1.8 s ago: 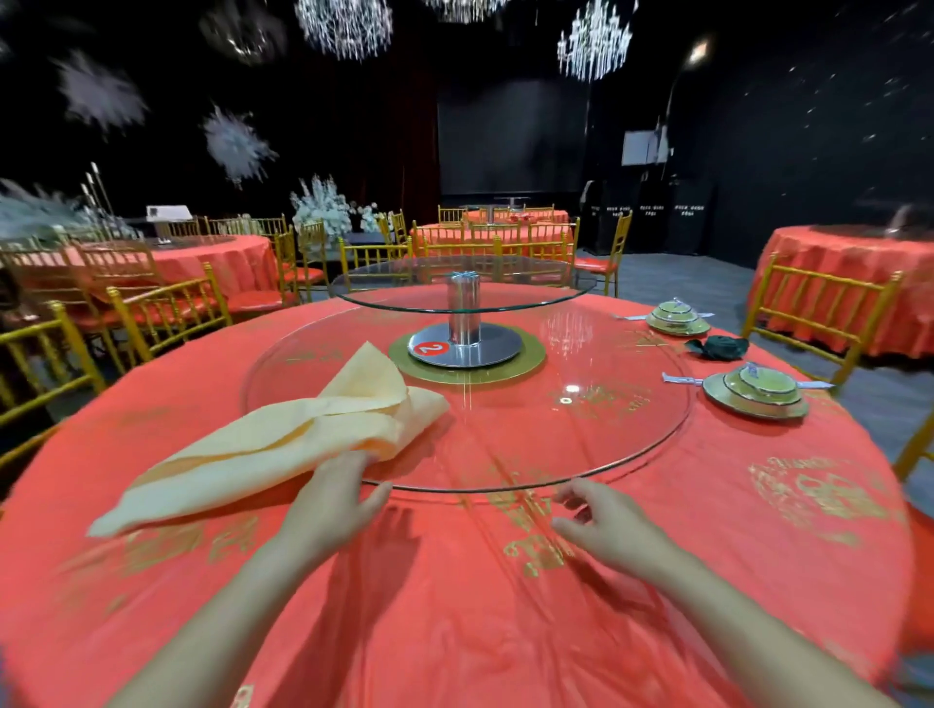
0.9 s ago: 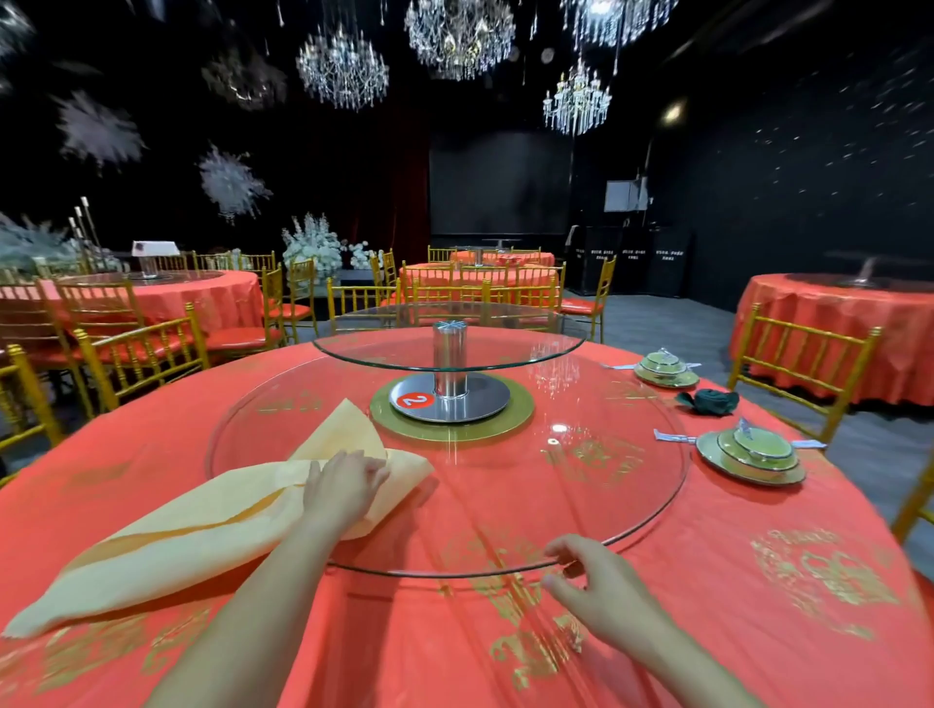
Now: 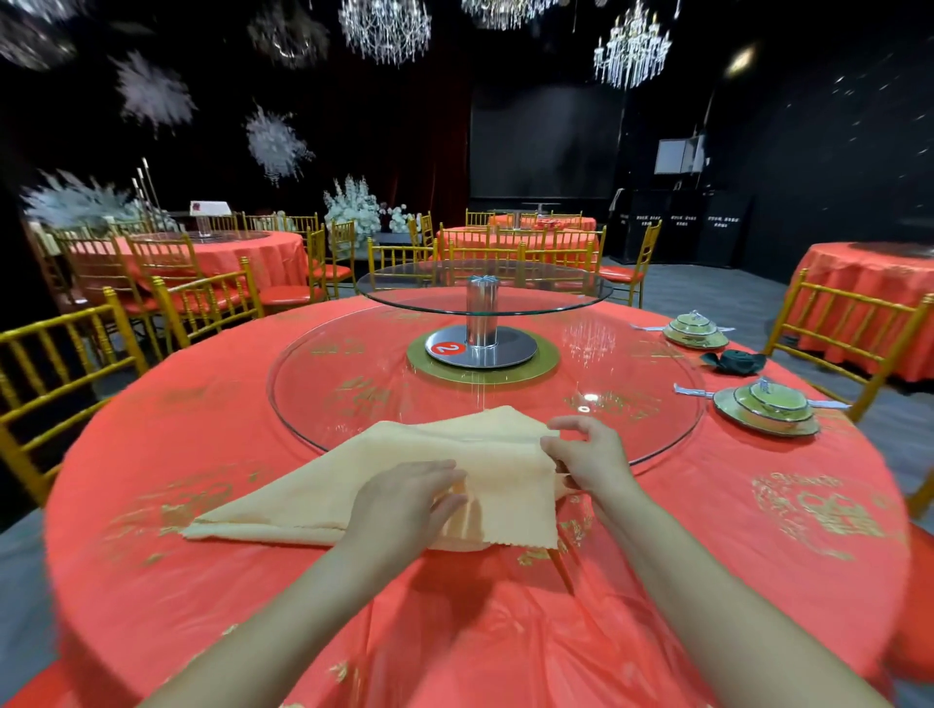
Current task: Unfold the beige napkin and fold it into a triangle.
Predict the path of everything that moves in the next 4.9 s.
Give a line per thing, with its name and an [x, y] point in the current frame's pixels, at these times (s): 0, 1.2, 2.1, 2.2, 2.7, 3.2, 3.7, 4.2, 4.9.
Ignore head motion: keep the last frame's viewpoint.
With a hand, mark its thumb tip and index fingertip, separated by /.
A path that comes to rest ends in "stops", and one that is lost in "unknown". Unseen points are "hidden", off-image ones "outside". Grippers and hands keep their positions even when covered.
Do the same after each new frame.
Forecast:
beige cloth napkin: [416, 470] [462, 497] [444, 494] [432, 509] [441, 523] [417, 502] [452, 492] [451, 485] [462, 448]
left hand: [467, 505]/[464, 473] [416, 449]/[448, 422] [419, 416]/[390, 372] [418, 420]/[389, 382] [435, 435]/[427, 418] [478, 461]/[449, 429] [478, 445]/[458, 428] [457, 558]/[460, 516] [420, 410]/[410, 411]
right hand: [543, 447]/[545, 430] [616, 402]/[599, 397] [469, 398]/[471, 371] [459, 400]/[461, 368] [574, 434]/[576, 410] [573, 468]/[568, 461] [598, 476]/[595, 454] [578, 537]/[575, 520] [554, 393]/[557, 397]

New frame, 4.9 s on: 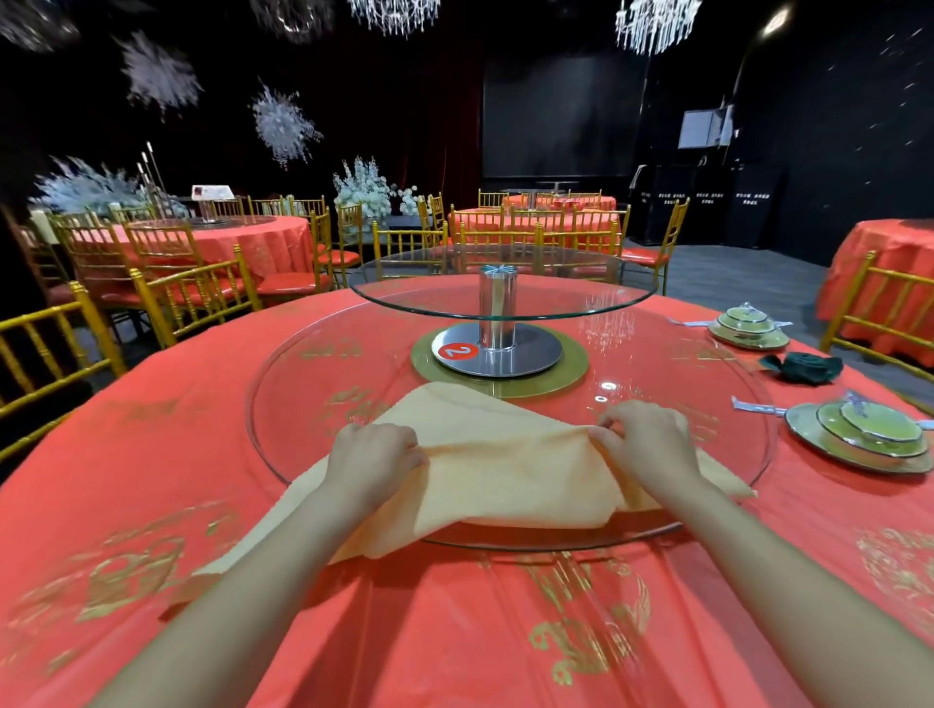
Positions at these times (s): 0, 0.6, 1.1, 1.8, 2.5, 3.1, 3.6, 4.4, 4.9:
beige cloth napkin: [474, 470] [446, 476] [461, 478] [466, 519] [467, 533] [505, 645] [505, 636] [531, 651] [555, 665]
left hand: [421, 445]/[408, 443] [441, 554]/[443, 526] [438, 462]/[439, 466] [426, 552]/[423, 542] outside/[490, 592] outside/[537, 678] outside/[548, 691] outside outside
right hand: [593, 422]/[595, 426] [532, 551]/[536, 513] [555, 448]/[559, 456] [571, 591]/[570, 547] [566, 671]/[563, 663] outside outside outside [838, 681]/[827, 700]

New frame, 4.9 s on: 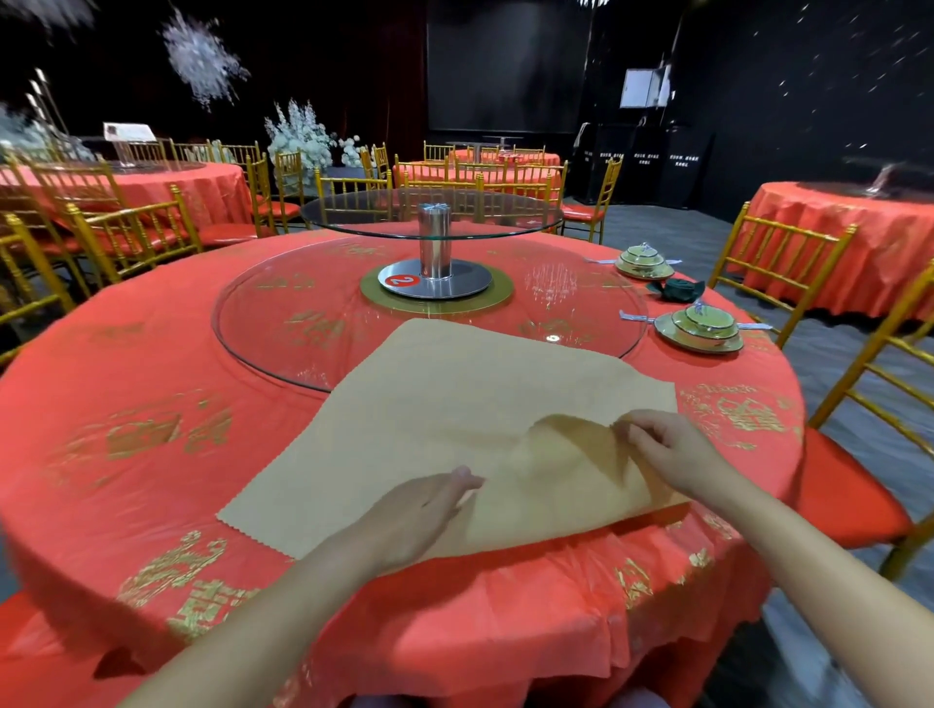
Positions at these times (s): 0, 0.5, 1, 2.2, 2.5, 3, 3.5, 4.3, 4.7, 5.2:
beige cloth napkin: [460, 438] [441, 421] [432, 405] [420, 397] [436, 394] [434, 390] [469, 417] [508, 442] [511, 431] [503, 438]
left hand: [473, 465]/[484, 482] [378, 458]/[374, 418] [337, 410]/[325, 389] [316, 421]/[314, 398] [311, 417]/[301, 416] [403, 462]/[382, 469] [421, 508]/[407, 522] [441, 505]/[445, 462] [501, 475]/[488, 447] [522, 493]/[478, 448]
right hand: [620, 428]/[618, 445] [516, 311]/[522, 332] [450, 304]/[453, 321] [485, 374]/[495, 375] [526, 420]/[529, 400] [546, 396]/[537, 397] [612, 448]/[601, 445] [627, 476]/[611, 458] [534, 474]/[514, 437] [598, 468]/[588, 434]

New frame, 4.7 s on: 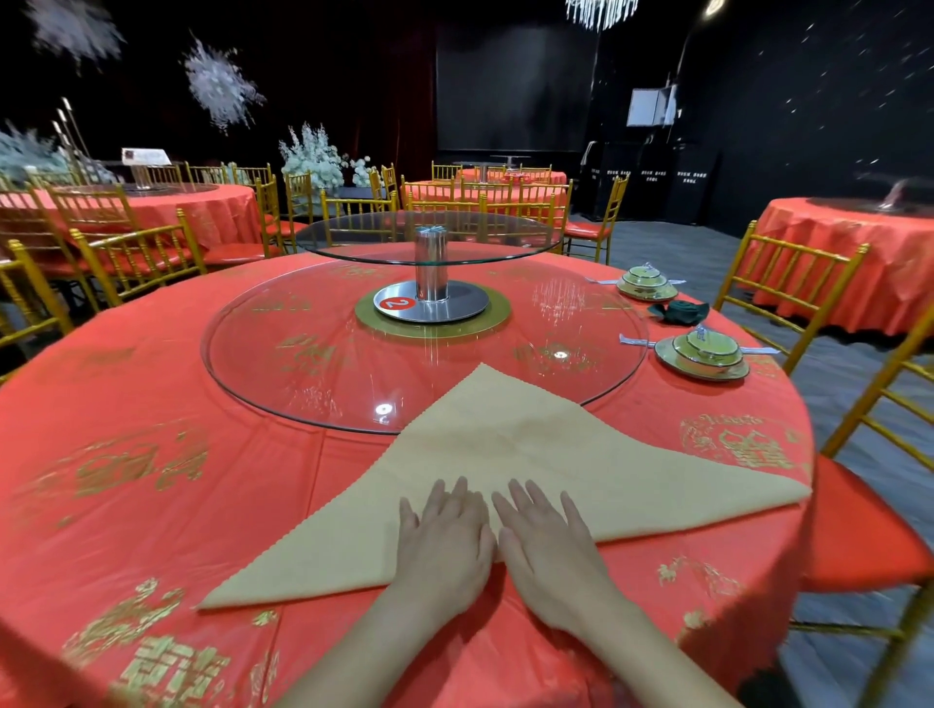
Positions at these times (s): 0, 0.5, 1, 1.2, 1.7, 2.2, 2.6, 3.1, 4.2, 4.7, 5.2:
beige cloth napkin: [496, 470] [489, 476] [483, 480] [486, 480] [479, 483] [489, 481] [491, 477] [489, 472] [482, 479] stops
left hand: [484, 518]/[474, 486] [506, 539]/[463, 486] [595, 499]/[567, 461] [619, 514]/[587, 466] [621, 517]/[587, 464] [604, 506]/[587, 466] [536, 527]/[530, 481] [484, 560]/[472, 489] [318, 561]/[317, 491] [458, 584]/[440, 569] [402, 565]/[401, 571]
right hand: [516, 523]/[500, 475] [591, 510]/[582, 471] [625, 505]/[616, 466] [622, 504]/[623, 467] [712, 478]/[737, 452] [596, 474]/[608, 450] [589, 488]/[609, 456] [500, 499]/[528, 460] [494, 509]/[513, 469] [505, 525]/[508, 488] [565, 544]/[557, 528]

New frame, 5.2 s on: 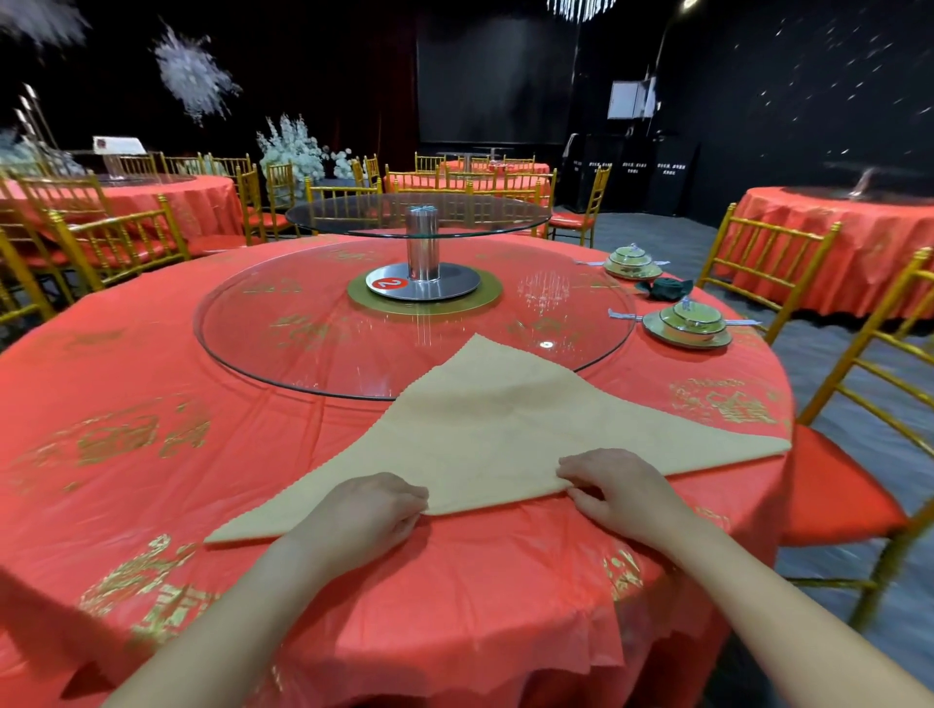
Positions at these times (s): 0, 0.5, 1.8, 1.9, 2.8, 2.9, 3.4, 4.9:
beige cloth napkin: [489, 435] [463, 447] [461, 452] [457, 453] [456, 454] [456, 448] [465, 447] [465, 447]
left hand: [410, 514]/[408, 523] [402, 536]/[380, 529] [453, 489]/[434, 455] [452, 489]/[435, 455] [467, 495]/[437, 456] [472, 496]/[437, 455] [419, 500]/[414, 459] [392, 513]/[402, 512]
right hand: [564, 492]/[556, 480] [547, 509]/[537, 506] [543, 484]/[550, 444] [569, 480]/[573, 442] [642, 444]/[677, 423] [583, 443]/[614, 414] [477, 487]/[496, 444] [552, 503]/[543, 491]

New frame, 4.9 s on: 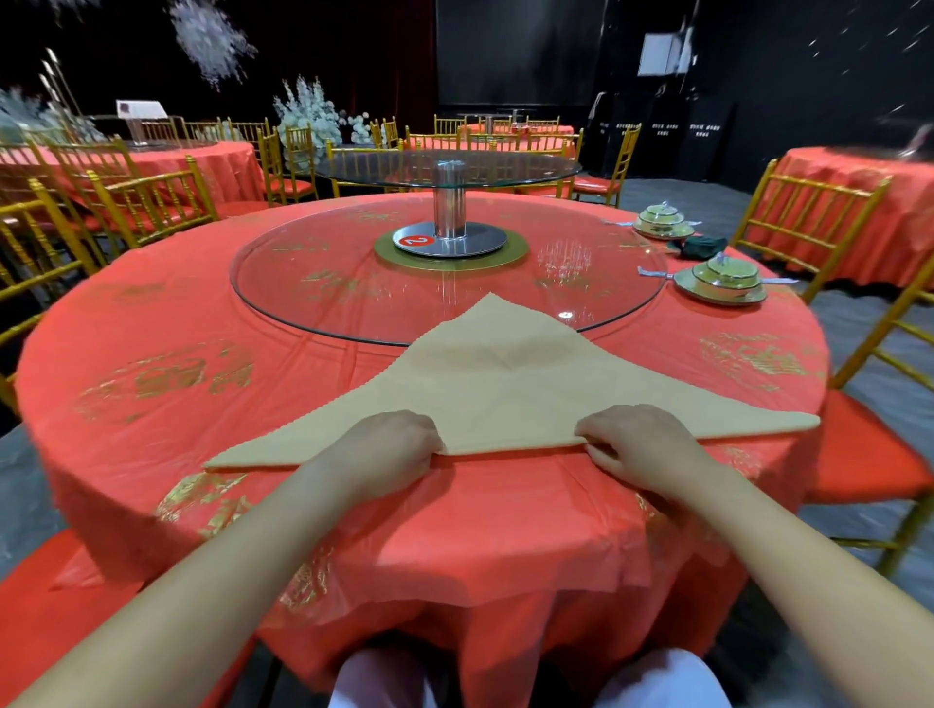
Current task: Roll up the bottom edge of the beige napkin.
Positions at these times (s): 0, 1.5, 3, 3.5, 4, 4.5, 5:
beige cloth napkin: [499, 387] [481, 380] [481, 385] [485, 387] [485, 381] [480, 382] [474, 385]
left hand: [430, 445]/[438, 446] [544, 421]/[533, 392] [674, 463]/[657, 416] [577, 453]/[569, 412] [461, 435]/[468, 406] [438, 440]/[442, 406] [311, 448]/[302, 460]
right hand: [583, 440]/[574, 431] [613, 409]/[638, 429] [691, 382]/[696, 364] [645, 427]/[645, 394] [572, 433]/[582, 390] [493, 417]/[487, 384] [488, 420]/[509, 441]

